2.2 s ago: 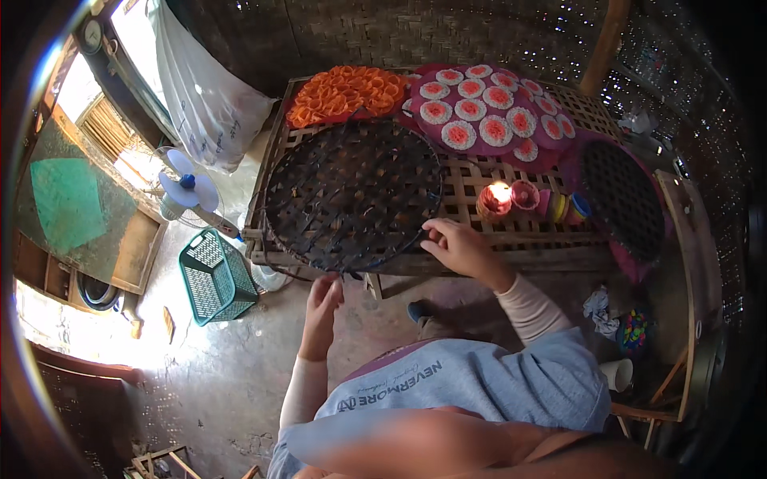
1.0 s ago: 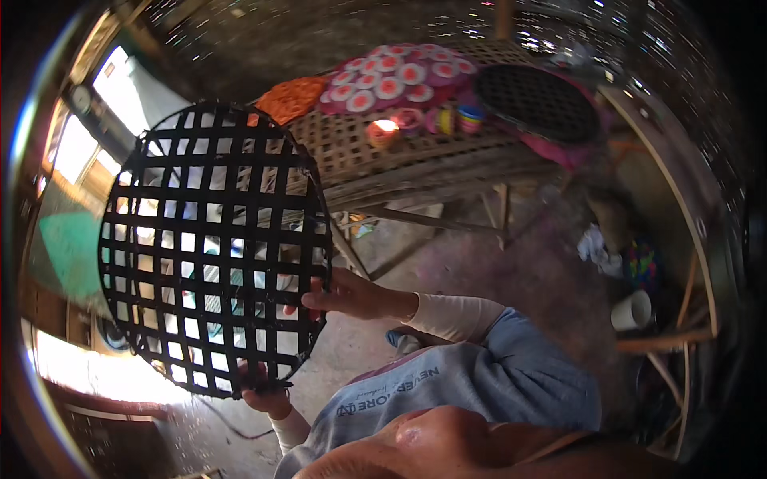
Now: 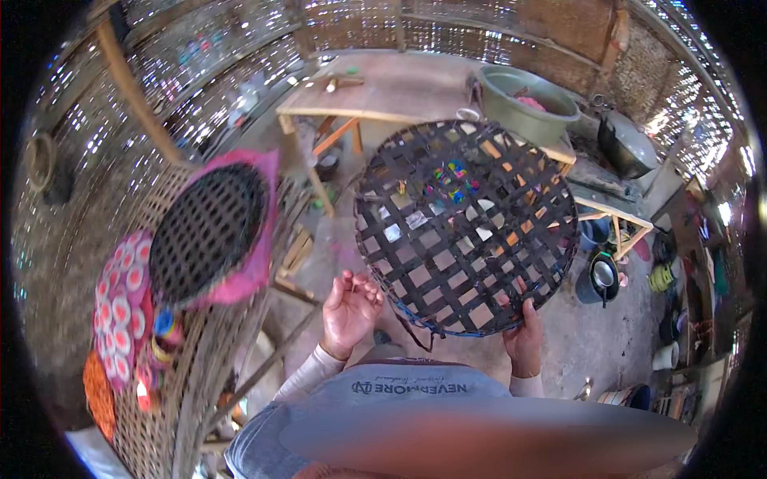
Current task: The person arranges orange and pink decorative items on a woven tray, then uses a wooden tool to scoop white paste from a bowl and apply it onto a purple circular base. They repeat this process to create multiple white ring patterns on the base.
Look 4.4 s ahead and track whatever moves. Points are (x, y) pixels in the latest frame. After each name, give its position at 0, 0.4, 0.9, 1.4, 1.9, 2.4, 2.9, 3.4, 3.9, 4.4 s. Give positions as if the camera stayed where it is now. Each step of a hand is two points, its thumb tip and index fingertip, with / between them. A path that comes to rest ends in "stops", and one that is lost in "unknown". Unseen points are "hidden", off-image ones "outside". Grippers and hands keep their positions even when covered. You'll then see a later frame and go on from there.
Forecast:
round black woven tray with straps: (465, 228) (429, 124) (377, 60) (412, 67) (414, 98) stops
stack of black woven trays: (207, 234) (207, 234) (207, 234) (207, 234) (207, 234) (207, 234) (209, 231) (213, 251) (206, 239) (198, 220)
left hand: (334, 280)/(347, 276) (341, 222)/(378, 231) (336, 105)/(362, 93) (322, 98)/(329, 95) (311, 95)/(312, 100) (362, 143)/(351, 133) (269, 209)/(238, 208) (279, 220)/(253, 212) (262, 220)/(239, 208) (247, 196)/(228, 176)
right hand: (531, 300)/(519, 281) (491, 148)/(477, 144) (440, 56)/(426, 57) (447, 71)/(440, 70) (414, 120)/(410, 122) (370, 125)/(366, 131) (235, 168)/(234, 177) (232, 179)/(239, 180) (216, 164)/(216, 174) (230, 147)/(223, 156)

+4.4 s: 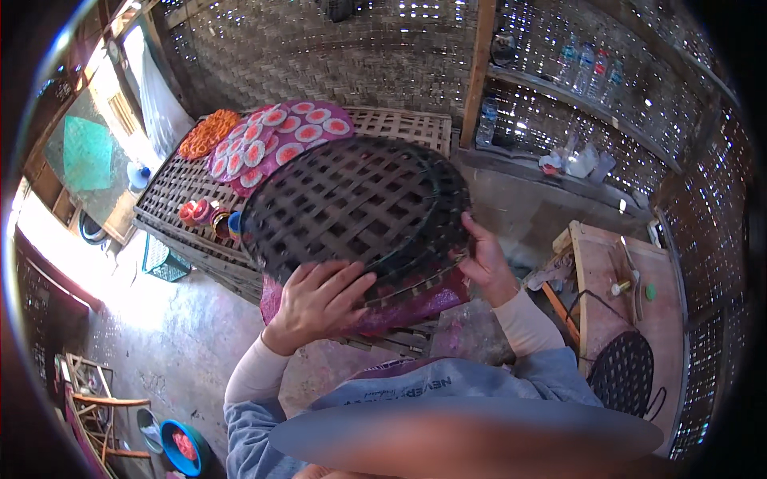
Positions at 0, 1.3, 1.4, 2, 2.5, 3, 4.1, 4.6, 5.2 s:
stack of black woven trays: (356, 218) (411, 127) stops
round pink mesh sheet: hidden (343, 210) (341, 213) (356, 217) (366, 240) (433, 261) (622, 399) (675, 381) (662, 329)
left hand: (361, 304)/(368, 273) (321, 278)/(317, 256) (322, 275)/(317, 258) (324, 298)/(325, 266) (366, 420)/(383, 411) (455, 318)/(489, 325) (614, 356)/(616, 349) (617, 347)/(622, 338) (619, 333)/(624, 328)
right hand: (467, 213)/(451, 209) (384, 228)/(402, 218) (381, 230)/(395, 221) (406, 239)/(429, 223) (415, 268)/(461, 254) (501, 282)/(513, 263) (644, 425)/(646, 426) (702, 379)/(701, 378) (677, 359)/(673, 366)

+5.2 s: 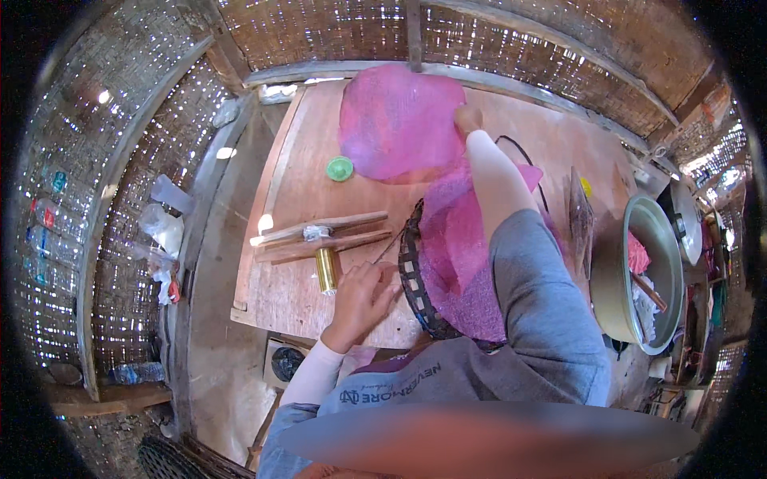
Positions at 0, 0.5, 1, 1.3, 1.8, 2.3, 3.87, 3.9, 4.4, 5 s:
round pink mesh sheet: (461, 239) (493, 239) (490, 247) (490, 248) (430, 50) (401, 133) stops
white plastic ring: (575, 311) (575, 311) (575, 311) (575, 311) (575, 311) (575, 311) (577, 314) (575, 312) (571, 275) (449, 293)
wooden press handle with brass barrel: (324, 250) (324, 250) (324, 250) (324, 250) (324, 250) (324, 250) (324, 250) (324, 250) (319, 241) (311, 242)
left hand: (397, 289)/(389, 270) (436, 307)/(443, 269) (433, 309)/(431, 275) (408, 315)/(401, 293) (364, 328)/(360, 317) (346, 326)/(342, 317) (305, 268)/(292, 255) (298, 264)/(282, 252) (326, 262)/(319, 262) (322, 256)/(316, 250)
right hand: (453, 102)/(459, 107) (505, 259)/(517, 221) (505, 269)/(505, 256) (458, 289)/(453, 265) (429, 104)/(422, 91) (409, 188)/(408, 153) (572, 312)/(573, 309) (572, 316)/(573, 312) (560, 296)/(561, 289) (451, 309)/(456, 265)

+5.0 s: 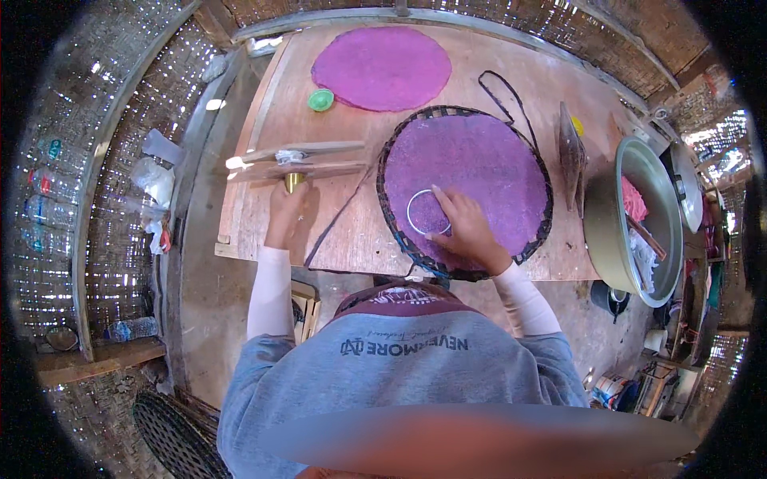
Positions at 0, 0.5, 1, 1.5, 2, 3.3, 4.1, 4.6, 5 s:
white plastic ring: (429, 213) (424, 217) (424, 217) (424, 217) (424, 217) (428, 217) (474, 217) (469, 233) (469, 233)
wooden press handle with brass barrel: (294, 172) (365, 183) (425, 188) (410, 205) (431, 218) (367, 179) (322, 193) (353, 181) (465, 192)
wooden press handle with white plunger: (292, 152) (378, 153) (445, 171) (423, 188) (446, 196) (389, 153) (331, 161) (428, 190) (546, 200)
left hand: (304, 184)/(299, 180) (394, 191)/(385, 162) (330, 92)/(361, 90) (335, 131)/(342, 154) (360, 145)/(364, 165) (410, 180)/(403, 160) (359, 174)/(350, 156) (461, 200)/(482, 183) (472, 210)/(500, 181)
right hand: (434, 235)/(438, 187) (453, 180)/(451, 179) (487, 184)/(475, 226) (454, 197)/(480, 234) (473, 201)/(502, 235) (444, 230)/(444, 187) (467, 245)/(492, 186) (562, 147)/(535, 147) (553, 131)/(568, 97)

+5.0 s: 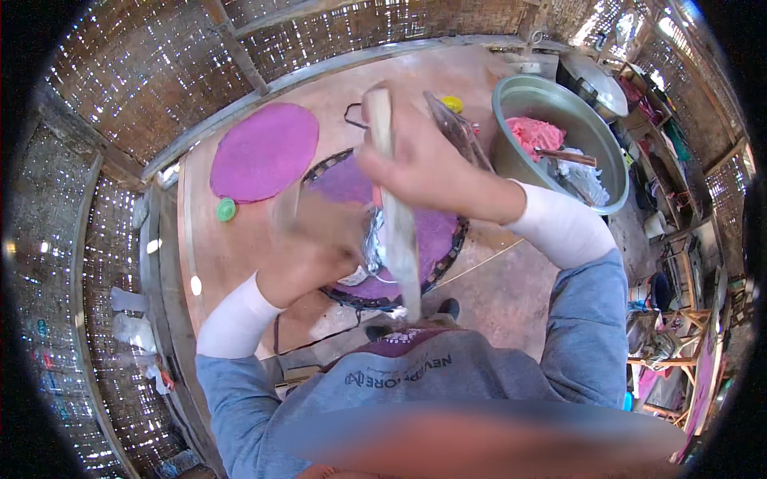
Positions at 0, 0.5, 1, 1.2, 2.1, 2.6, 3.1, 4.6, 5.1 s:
wooden press handle with brass barrel: (354, 234) (522, 146) (523, 98) (518, 97) (493, 121) (526, 127) (551, 125) (548, 125) (529, 149)
wooden press handle with white plunger: (395, 210) (602, 59) (546, 52) (538, 52) (509, 72) (533, 74) (555, 80) (549, 66) (503, 94)
wooden-handled metal spatula: (567, 157) (567, 157) (567, 157) (551, 128) (541, 92) stops
wooden-handled metal scraper: hidden (581, 187) (581, 187) (581, 187) (581, 187) (581, 187) (611, 192) (618, 165) (637, 141)
left hand: (357, 248)/(365, 211) (542, 155)/(537, 122) (535, 68)/(512, 48) (535, 72)/(506, 51) (502, 93)/(471, 75) (525, 81)/(509, 71) (557, 94)/(552, 81) (548, 75)/(523, 50) (517, 113)/(492, 106)
right hand: (362, 150)/(361, 110) (662, 55)/(655, 52) (575, 144)/(572, 138) (548, 121)/(547, 120) (543, 166)/(542, 167) (535, 137)/(536, 137) (577, 192)/(579, 199) (585, 182)/(585, 182) (614, 156)/(602, 158)

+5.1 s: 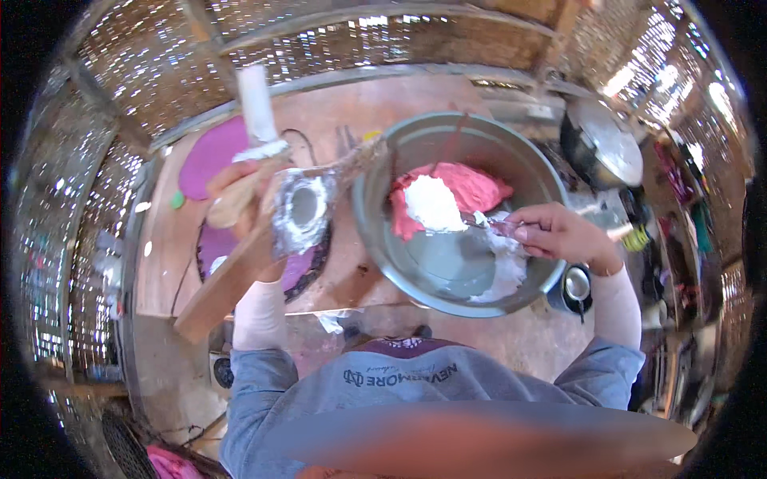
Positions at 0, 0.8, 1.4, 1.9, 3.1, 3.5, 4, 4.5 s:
wooden press handle with brass barrel: (297, 212) (201, 217) (180, 210) (196, 203) (144, 186) (145, 205) (170, 198) (190, 248)
wooden press handle with white plunger: (258, 153) (165, 192) (152, 189) (169, 176) (191, 142) (204, 191) (224, 256) (226, 226)
wooden-handled metal scraper: (494, 224) (177, 266) (134, 271) (165, 253) (494, 225) (530, 250) (484, 276) (484, 276)
left hand: (267, 173)/(245, 167) (202, 222)/(194, 202) (183, 207)/(168, 195) (196, 188)/(186, 185) (162, 176)/(155, 166) (156, 195)/(149, 177) (180, 198)/(180, 176) (208, 255)/(198, 235)
right hand: (515, 236)/(500, 236) (234, 236)/(238, 225) (238, 223)/(242, 215) (217, 223)/(218, 216) (518, 242)/(523, 236) (532, 226)/(536, 231) (256, 215)/(199, 239) (215, 250)/(233, 195)

